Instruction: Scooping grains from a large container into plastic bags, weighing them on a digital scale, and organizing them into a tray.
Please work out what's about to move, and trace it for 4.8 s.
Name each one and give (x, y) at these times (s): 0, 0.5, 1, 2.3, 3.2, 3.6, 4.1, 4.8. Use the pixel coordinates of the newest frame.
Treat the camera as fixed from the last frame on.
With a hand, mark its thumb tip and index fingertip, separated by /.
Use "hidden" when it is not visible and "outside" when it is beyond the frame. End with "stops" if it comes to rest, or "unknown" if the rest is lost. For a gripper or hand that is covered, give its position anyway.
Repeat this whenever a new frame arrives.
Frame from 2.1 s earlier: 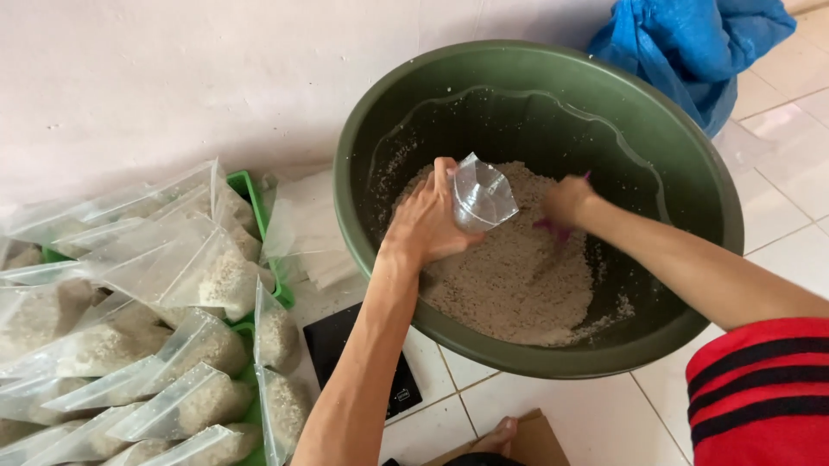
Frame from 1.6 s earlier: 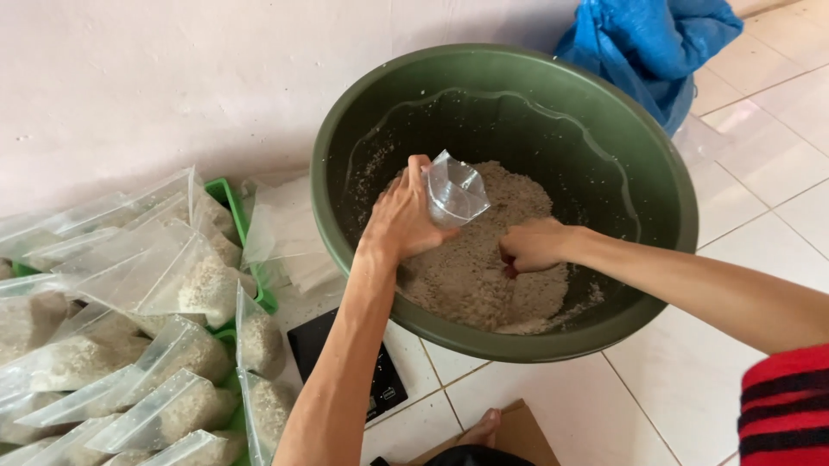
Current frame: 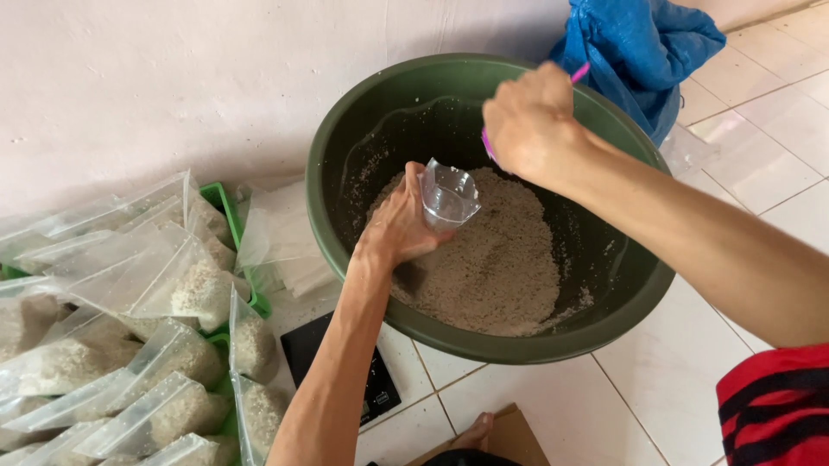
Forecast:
clear zip-top plastic bag: (447, 198) (447, 202) (445, 203) (439, 205) (423, 180) (426, 184) (432, 191) (428, 177)
magenta plastic spoon: (508, 129) (525, 181) (490, 252) (448, 162) (470, 276) (511, 255) (518, 142) (478, 230)
left hand: (450, 235)/(420, 174) (453, 233)/(423, 185) (450, 242)/(420, 185) (453, 236)/(425, 183) (432, 204)/(400, 165) (433, 209)/(401, 168) (436, 224)/(406, 172) (444, 206)/(407, 160)
right hand: (520, 113)/(528, 147) (532, 181)/(538, 182) (487, 260)/(509, 252) (477, 164)/(490, 171) (480, 270)/(484, 269) (541, 245)/(530, 258) (542, 130)/(558, 142) (507, 226)/(507, 223)

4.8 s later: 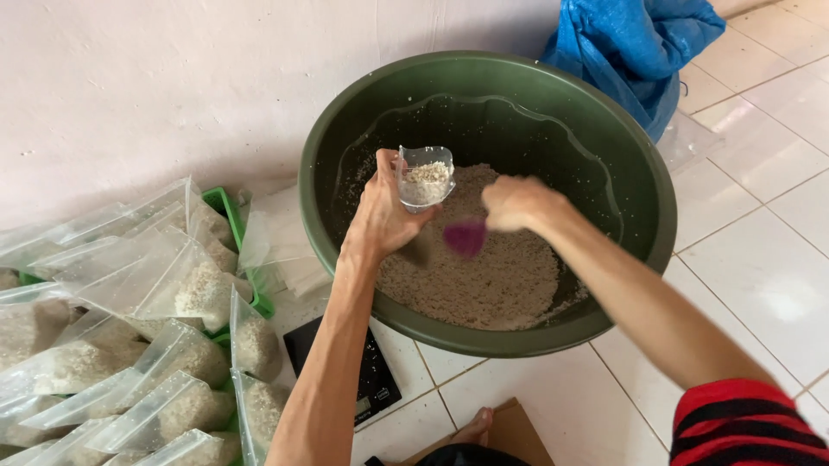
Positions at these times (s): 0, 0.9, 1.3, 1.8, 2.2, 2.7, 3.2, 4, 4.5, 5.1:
clear zip-top plastic bag: (424, 180) (458, 137) (435, 162) (431, 182) (434, 175) (438, 145) (416, 136) (440, 147) (437, 150) (435, 153)
magenta plastic spoon: (477, 230) (477, 263) stops
left hand: (440, 207)/(403, 164) (400, 226)/(394, 206) (452, 193)/(400, 140) (424, 180)/(395, 163) (377, 184)/(377, 143) (435, 192)/(410, 182) (386, 179)/(388, 164) (392, 181)/(403, 164) (398, 184)/(400, 183) (409, 189)/(414, 190)
right hand: (505, 225)/(505, 223) (426, 194)/(446, 147) (450, 213)/(447, 171) (453, 220)/(444, 182) (448, 215)/(448, 177) (410, 195)/(434, 159) (413, 209)/(423, 162) (413, 210)/(424, 147) (410, 216)/(424, 145) (412, 228)/(423, 149)

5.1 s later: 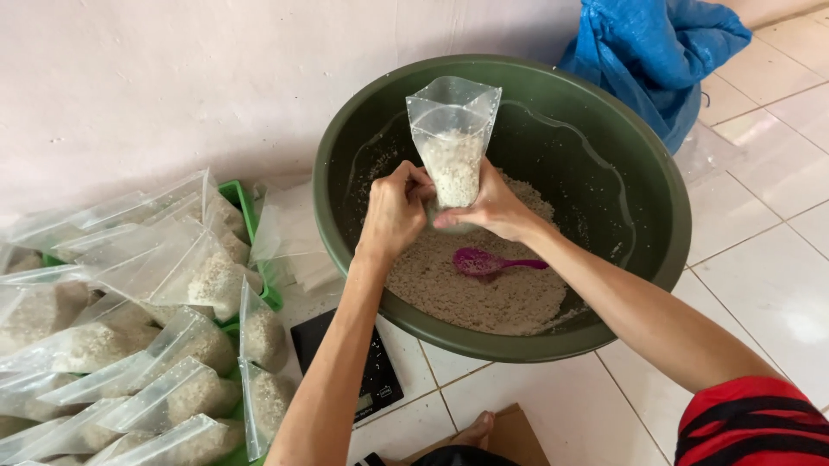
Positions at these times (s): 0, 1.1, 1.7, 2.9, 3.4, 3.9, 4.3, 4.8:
clear zip-top plastic bag: (453, 151) (463, 158) (481, 144) (320, 358) (330, 368) stops
left hand: (426, 187)/(430, 188) (421, 194)/(430, 192) (416, 189)/(402, 156) (287, 407)/(295, 406) (324, 415)/(290, 390) (306, 418)/(288, 389) (301, 420)/(283, 389) (300, 418)/(282, 390)
right hand: (427, 226)/(441, 147) (442, 210)/(450, 151) (453, 189)/(474, 133) (298, 420)/(312, 358) (308, 404)/(314, 357) (317, 418)/(315, 364) (345, 400)/(334, 344) (357, 389)/(337, 344)

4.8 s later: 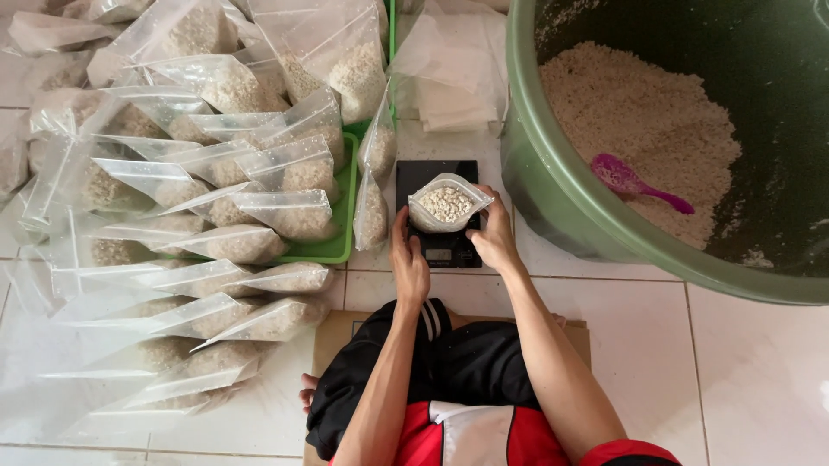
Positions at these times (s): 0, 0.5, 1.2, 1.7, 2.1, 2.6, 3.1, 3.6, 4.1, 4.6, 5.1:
clear zip-top plastic bag: (447, 206) (445, 202) (645, 57) (644, 65) (644, 74) (601, 87) (468, 181) (445, 203) stops
left hand: (412, 237)/(405, 205) (417, 239)/(411, 209) (425, 233)/(424, 216) (426, 233)/(426, 217) (429, 235)/(429, 217) (428, 235)/(428, 217) (414, 228)/(414, 206) (454, 236)/(427, 200) (419, 227)/(414, 200) (407, 224)/(407, 200) (430, 228)/(402, 198)
right hand: (467, 236)/(467, 188) (429, 233)/(445, 198) (628, 82)/(620, 70) (627, 91)/(612, 80) (635, 95)/(610, 80) (551, 131)/(592, 85) (450, 210)/(481, 179) (436, 236)/(447, 197) (459, 241)/(465, 184) (484, 233)/(478, 184) (470, 245)/(528, 180)

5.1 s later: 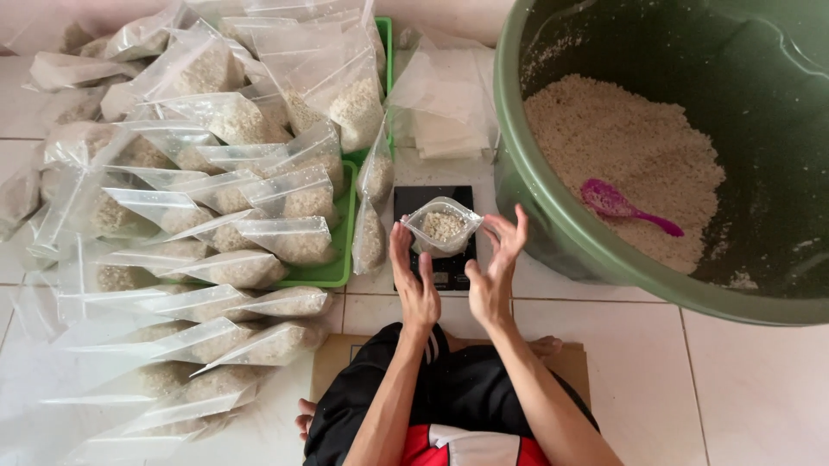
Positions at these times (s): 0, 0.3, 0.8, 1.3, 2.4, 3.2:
clear zip-top plastic bag: (442, 227) (442, 226) (445, 239) (445, 239) (444, 242) (450, 245)
left hand: (426, 252)/(399, 223) (432, 251)/(404, 220) (429, 235)/(425, 231) (417, 228)/(412, 229) (421, 232)/(421, 229) (438, 230)/(440, 225)
right hand: (465, 267)/(517, 205) (456, 272)/(469, 206) (472, 229)/(475, 228) (472, 223)/(475, 228) (458, 226)/(463, 238) (448, 228)/(458, 236)

